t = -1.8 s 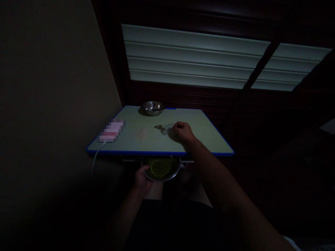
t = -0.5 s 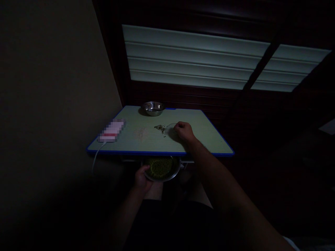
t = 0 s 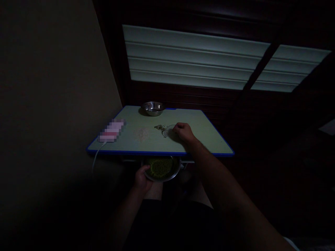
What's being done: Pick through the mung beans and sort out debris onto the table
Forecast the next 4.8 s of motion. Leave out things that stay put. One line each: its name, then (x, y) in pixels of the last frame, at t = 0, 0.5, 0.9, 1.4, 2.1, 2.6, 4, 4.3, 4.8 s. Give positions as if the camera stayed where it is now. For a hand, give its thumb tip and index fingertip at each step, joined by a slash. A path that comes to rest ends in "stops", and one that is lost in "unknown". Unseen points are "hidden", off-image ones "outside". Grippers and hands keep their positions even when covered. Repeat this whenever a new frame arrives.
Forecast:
small clear plastic scraper: (169, 130) (169, 130) (168, 131) (169, 131) (166, 136) (165, 142) (172, 129) (171, 132) (170, 134)
right hand: (175, 130)/(175, 132) (174, 130)/(174, 132) (174, 130)/(175, 132) (174, 130)/(175, 132) (172, 139)/(174, 139) (172, 144)/(172, 147) (177, 129)/(177, 130) (176, 132)/(176, 133) (176, 135)/(176, 136)

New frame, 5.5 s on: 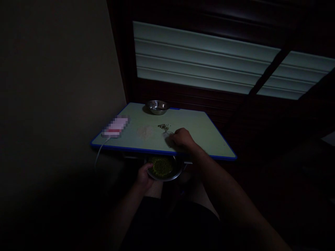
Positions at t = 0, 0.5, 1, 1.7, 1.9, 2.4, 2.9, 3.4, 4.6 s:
small clear plastic scraper: (169, 137) (159, 132) (155, 130) (169, 124) (173, 126) (169, 127) stops
right hand: (172, 138)/(173, 140) (161, 136)/(163, 136) (155, 132)/(157, 133) (173, 127)/(175, 124) (177, 128)/(177, 125) (174, 129)/(172, 127) stops

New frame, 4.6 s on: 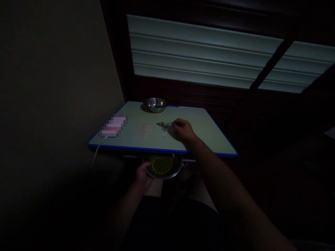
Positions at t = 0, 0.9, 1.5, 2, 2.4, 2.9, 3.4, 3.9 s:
small clear plastic scraper: (168, 125) (168, 126) (166, 133) (164, 143) (167, 138) (173, 128) stops
right hand: (172, 126)/(172, 126) (173, 126)/(173, 126) (169, 132)/(171, 133) (170, 143)/(171, 143) (173, 137)/(174, 139) (177, 129)/(176, 130) (175, 130)/(175, 131) (174, 130)/(173, 131)

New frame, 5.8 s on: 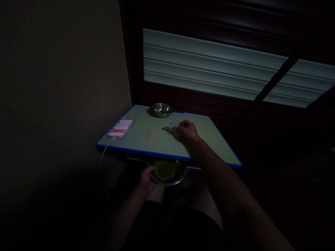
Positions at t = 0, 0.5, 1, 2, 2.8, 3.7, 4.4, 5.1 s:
small clear plastic scraper: (175, 125) (176, 127) (176, 126) (172, 131) (177, 132) (175, 132) hidden hidden
right hand: (178, 128)/(180, 126) (181, 130)/(179, 128) (179, 128)/(177, 125) (177, 133)/(175, 132) (182, 133)/(181, 132) (179, 134)/(179, 132) unknown

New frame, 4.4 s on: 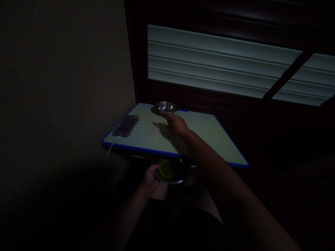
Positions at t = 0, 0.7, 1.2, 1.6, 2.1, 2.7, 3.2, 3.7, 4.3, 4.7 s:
small clear plastic scraper: hidden hidden (183, 126) (180, 128) (181, 131) stops

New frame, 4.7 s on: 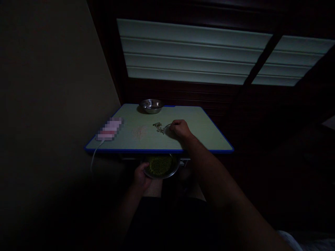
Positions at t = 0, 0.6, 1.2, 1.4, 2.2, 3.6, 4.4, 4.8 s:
right hand: (171, 128)/(170, 129) (170, 128)/(169, 128) (170, 128)/(168, 129) (170, 128)/(168, 128) (170, 129)/(169, 129) (168, 129)/(167, 129) (166, 130)/(166, 131) (166, 134)/(164, 130)

